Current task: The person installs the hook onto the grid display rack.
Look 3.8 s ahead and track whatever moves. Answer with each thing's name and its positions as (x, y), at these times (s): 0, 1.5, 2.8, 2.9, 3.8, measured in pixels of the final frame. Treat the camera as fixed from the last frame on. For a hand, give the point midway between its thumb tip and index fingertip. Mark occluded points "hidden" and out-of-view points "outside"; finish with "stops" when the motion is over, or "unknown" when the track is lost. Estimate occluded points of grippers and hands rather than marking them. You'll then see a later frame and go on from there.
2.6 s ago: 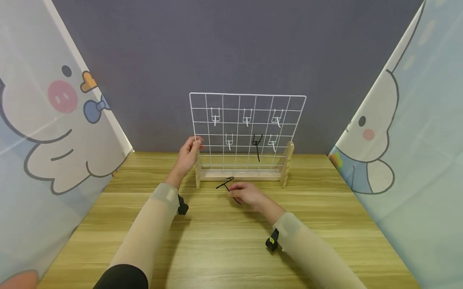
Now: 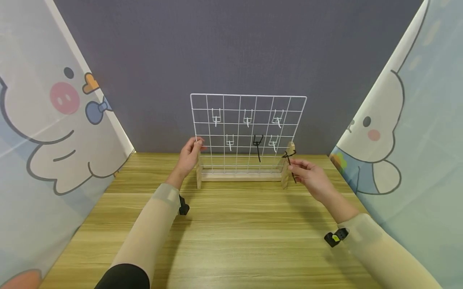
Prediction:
black metal hook: (289, 161) (292, 137) stops
right hand: (290, 165) (292, 138) (288, 136) (289, 136) (292, 140)

